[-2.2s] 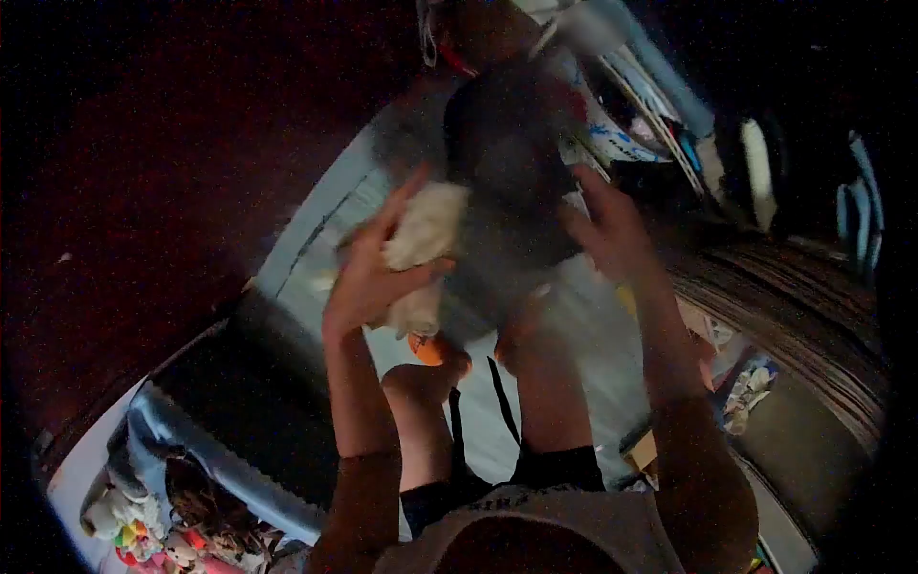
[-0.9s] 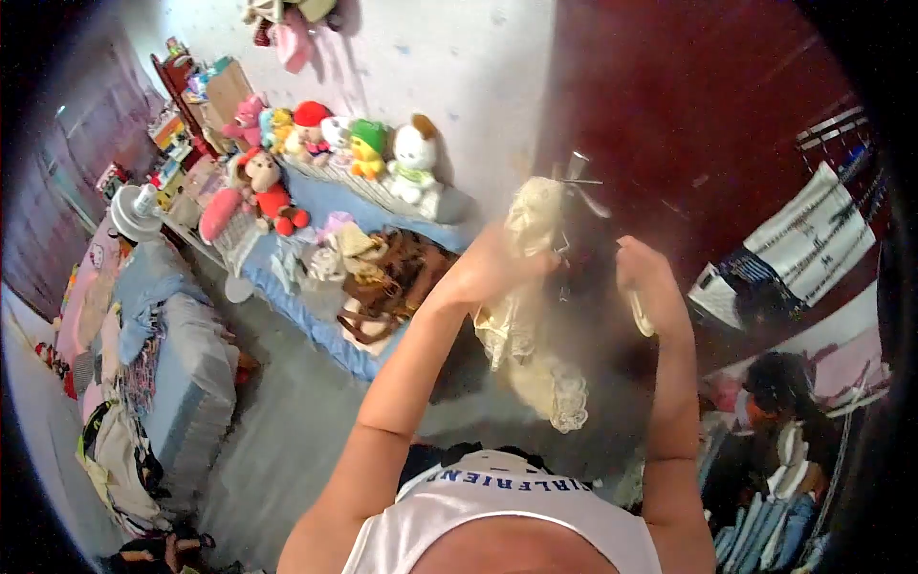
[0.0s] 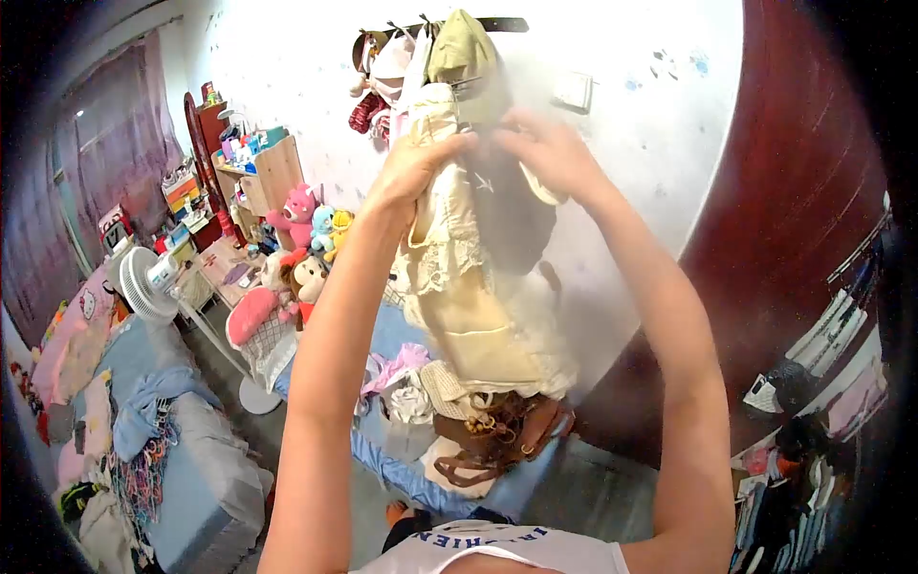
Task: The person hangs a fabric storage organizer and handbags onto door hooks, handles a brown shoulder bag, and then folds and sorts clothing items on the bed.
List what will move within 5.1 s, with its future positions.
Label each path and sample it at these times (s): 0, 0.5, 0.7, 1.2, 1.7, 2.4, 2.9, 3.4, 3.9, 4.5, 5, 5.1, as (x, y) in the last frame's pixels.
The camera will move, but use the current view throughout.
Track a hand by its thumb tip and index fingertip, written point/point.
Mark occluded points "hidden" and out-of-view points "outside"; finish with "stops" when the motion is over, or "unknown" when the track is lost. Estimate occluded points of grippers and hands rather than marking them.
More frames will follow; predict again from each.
black baseball cap: (509, 194) (429, 111) (423, 82) (391, 70) (395, 46) (360, 68) stops
cream lace fabric organizer: (462, 273) (334, 227) (316, 222) (312, 213) (313, 160) (361, 164) (420, 221) (708, 416) (784, 446) (794, 339) (784, 323) (791, 319)
cream adhesive hook: (539, 184) (451, 61) (444, 53) (430, 42) (423, 35) (405, 156) (476, 216) hidden hidden hidden (840, 277) (832, 266)
left hand: (471, 138)/(472, 134) (350, 156)/(362, 148) (335, 163)/(349, 157) (327, 169)/(341, 166) (320, 90)/(332, 87) (349, 76)/(369, 78) (413, 86)/(442, 92) (733, 317)/(727, 310) (809, 374)/(802, 366) (817, 272)/(816, 274) (809, 249)/(804, 259) (818, 251)/(814, 258)
right hand: (497, 135)/(501, 138) (415, 44)/(430, 46) (412, 24)/(420, 26) (368, 24)/(378, 27) (417, 27)/(419, 24) (369, 147)/(391, 134) (448, 156)/(459, 186) (802, 394)/(816, 393) unknown

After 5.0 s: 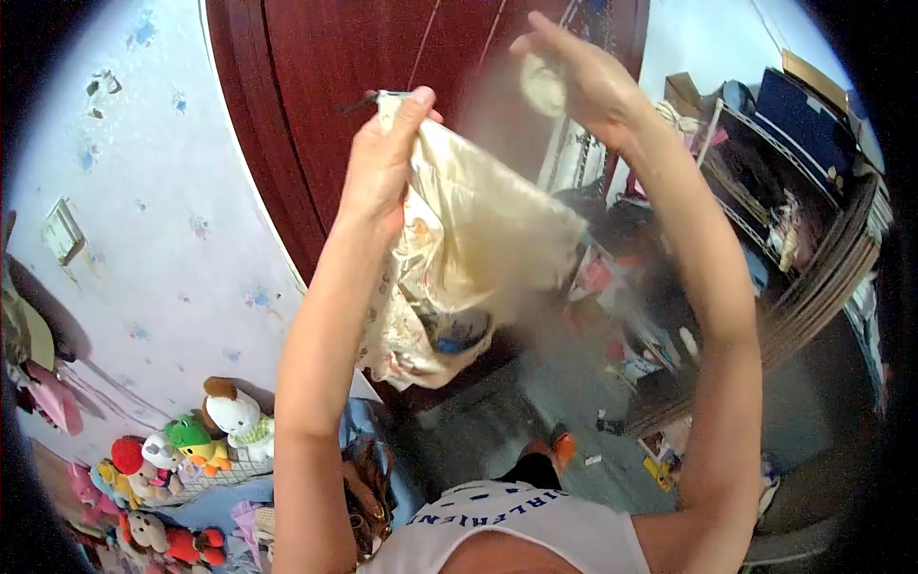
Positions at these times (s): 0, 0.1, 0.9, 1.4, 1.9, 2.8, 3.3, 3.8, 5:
cream lace fabric organizer: (466, 258) (477, 240) (540, 115) (482, 179) (447, 116) (425, 79) (422, 81) (414, 84) (367, 86)
cream adhesive hook: (544, 83) (511, 76) (514, 0) (462, 71) outside outside outside outside outside
metal wire hook rack: (583, 7) (583, 7) (583, 7) (558, 37) outside outside outside stops
left hand: (428, 96)/(436, 117) (453, 79)/(457, 98) (504, 5)/(497, 12) (446, 75)/(444, 80) outside/(402, 0) outside outside outside outside
right hand: (537, 18)/(511, 51) (511, 23)/(495, 44) (542, 11)/(538, 11) (540, 83)/(531, 68) outside outside outside outside outside

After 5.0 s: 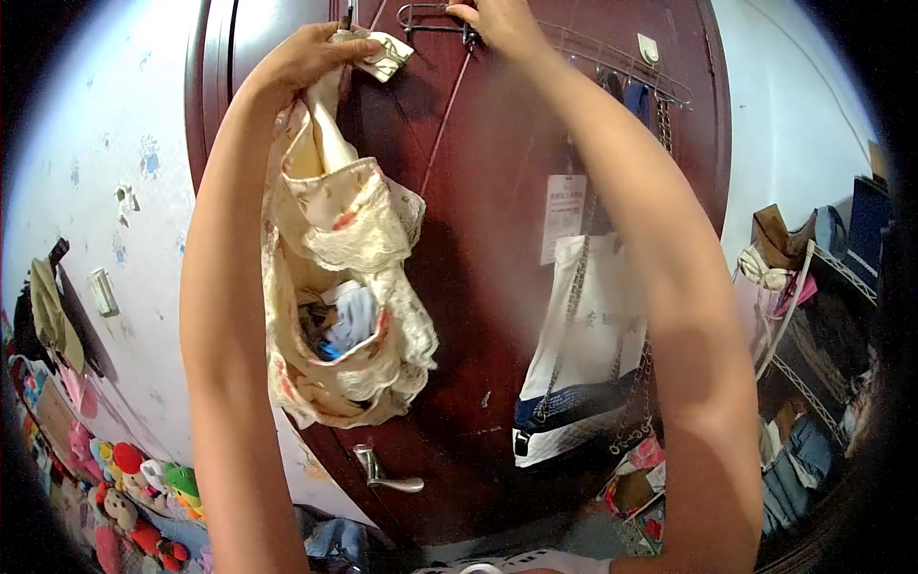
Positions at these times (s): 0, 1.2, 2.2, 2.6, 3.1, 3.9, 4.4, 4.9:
cream lace fabric organizer: (349, 273) (364, 219) (372, 240) (349, 237) (377, 230) (386, 215) (434, 236) (424, 238)
cream adhesive hook: (384, 55) (414, 24) (414, 21) (422, 20) (398, 25) (419, 21) (433, 19) (444, 8)
metal wire hook rack: (552, 43) (567, 62) (555, 62) (558, 64) (545, 73) (568, 72) (575, 71) (580, 74)
left hand: (377, 45)/(370, 48) (410, 8)/outside (382, 24)/(375, 12) (403, 25)/(408, 16) (382, 12)/(377, 4) outside outside (435, 22)/(422, 16)
right hand: (450, 6)/(463, 1) (463, 23)/(474, 16) (452, 28)/(441, 21) (463, 28)/(459, 23) (440, 60)/(419, 37) (460, 63)/(443, 46) (462, 65)/(428, 38) (457, 65)/(456, 26)

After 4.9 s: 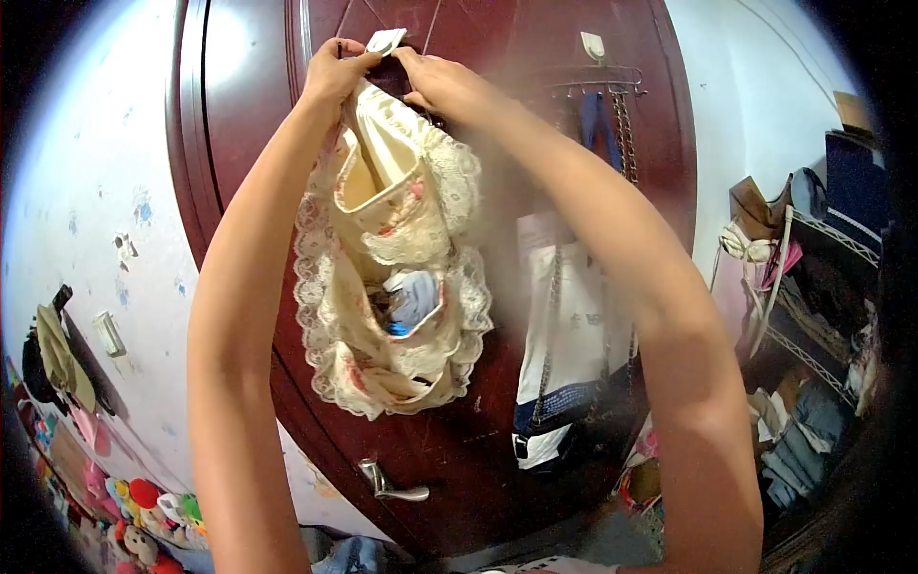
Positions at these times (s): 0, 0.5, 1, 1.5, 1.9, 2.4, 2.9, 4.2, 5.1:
cream lace fabric organizer: (394, 258) (405, 254) (409, 239) (372, 236) (386, 229) (362, 231) (372, 259) (387, 247) (381, 247)
cream adhesive hook: (386, 42) (403, 29) (406, 23) (402, 24) (401, 25) (412, 23) (403, 33) stops
metal wire hook rack: (519, 83) (519, 78) (526, 76) (520, 82) (509, 73) (513, 53) (508, 64) (502, 60) (502, 60)
left hand: (379, 57)/(368, 52) (393, 36)/(390, 35) (400, 37)/(377, 31) (396, 31)/(392, 5) (395, 36)/(380, 7) (402, 27)/(407, 11) (386, 52)/(379, 34) (386, 36)/(378, 17) (349, 30)/(350, 28)
right hand: (403, 94)/(398, 58) (414, 71)/(410, 40) (407, 87)/(419, 35) (400, 88)/(414, 53) (401, 71)/(417, 55) (414, 33)/(428, 20) (423, 30)/(429, 26) (391, 31)/(407, 18) outside

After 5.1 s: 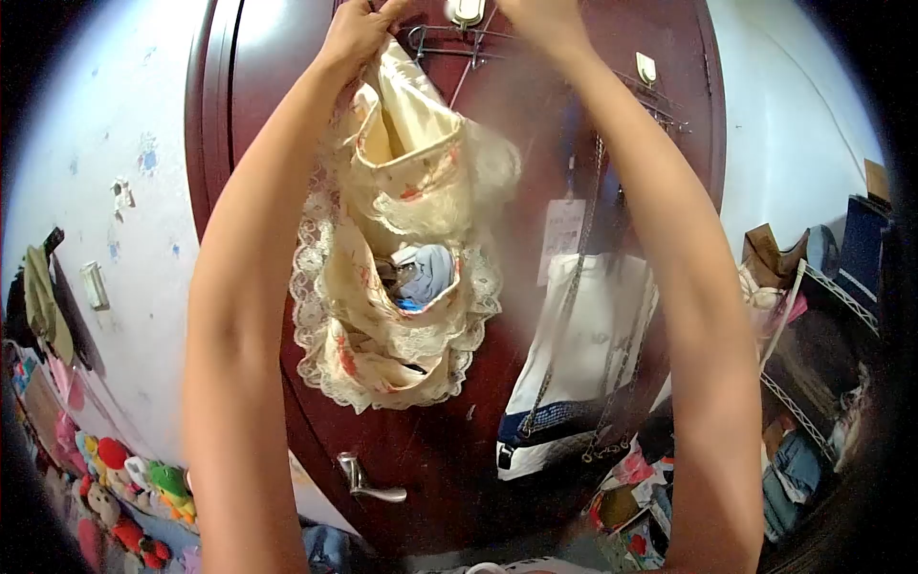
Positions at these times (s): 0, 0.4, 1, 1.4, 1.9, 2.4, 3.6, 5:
cream lace fabric organizer: (399, 237) (409, 268) (424, 260) (420, 261) (418, 278) (406, 298) (412, 292) (416, 345)
left hand: (406, 1)/(406, 1) (380, 14)/(392, 7) (404, 66)/(393, 57) (393, 84)/(370, 52) (384, 153)/(394, 116) (395, 190)/(400, 154) (402, 320)/(351, 282) (408, 427)/(380, 411)
right hand: outside (437, 122)/(445, 131) (479, 96)/(486, 98) (506, 103)/(518, 99) (475, 60)/(463, 75) (421, 194)/(427, 184) (438, 354)/(445, 305) (533, 414)/(541, 394)

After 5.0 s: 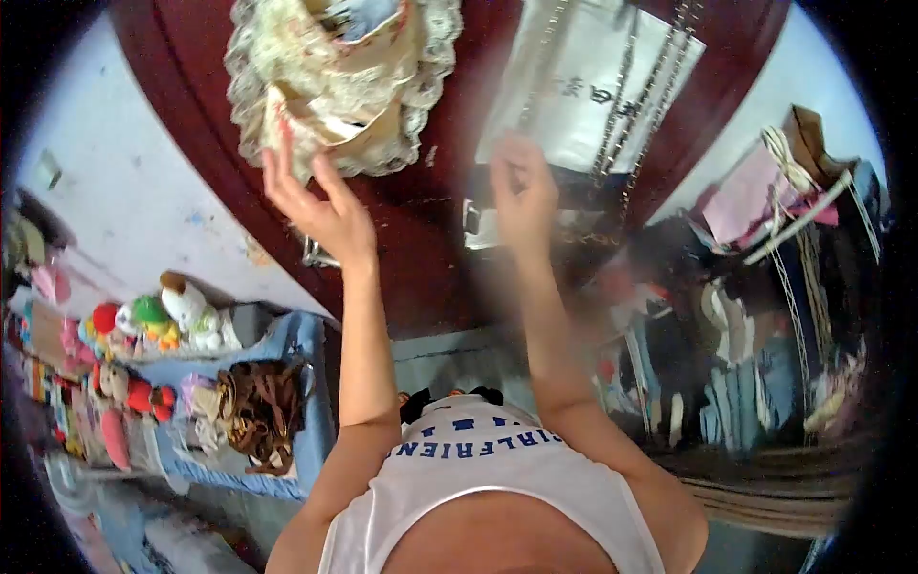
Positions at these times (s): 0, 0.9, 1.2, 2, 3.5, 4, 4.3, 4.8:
cream lace fabric organizer: (344, 65) (328, 86) stops
cream woven handbag with beaded handle: (205, 397) (205, 397) (205, 397) (204, 410) outside outside outside outside
left hand: (321, 157)/(286, 141) (249, 395)/(248, 384) (264, 429)/(264, 424) (248, 406)/(245, 406) outside outside outside (788, 439)/(777, 418)
right hand: (496, 157)/(509, 134) (258, 392)/(251, 378) (269, 437)/(264, 421) (271, 416)/(276, 405) outside outside outside (822, 428)/(814, 408)

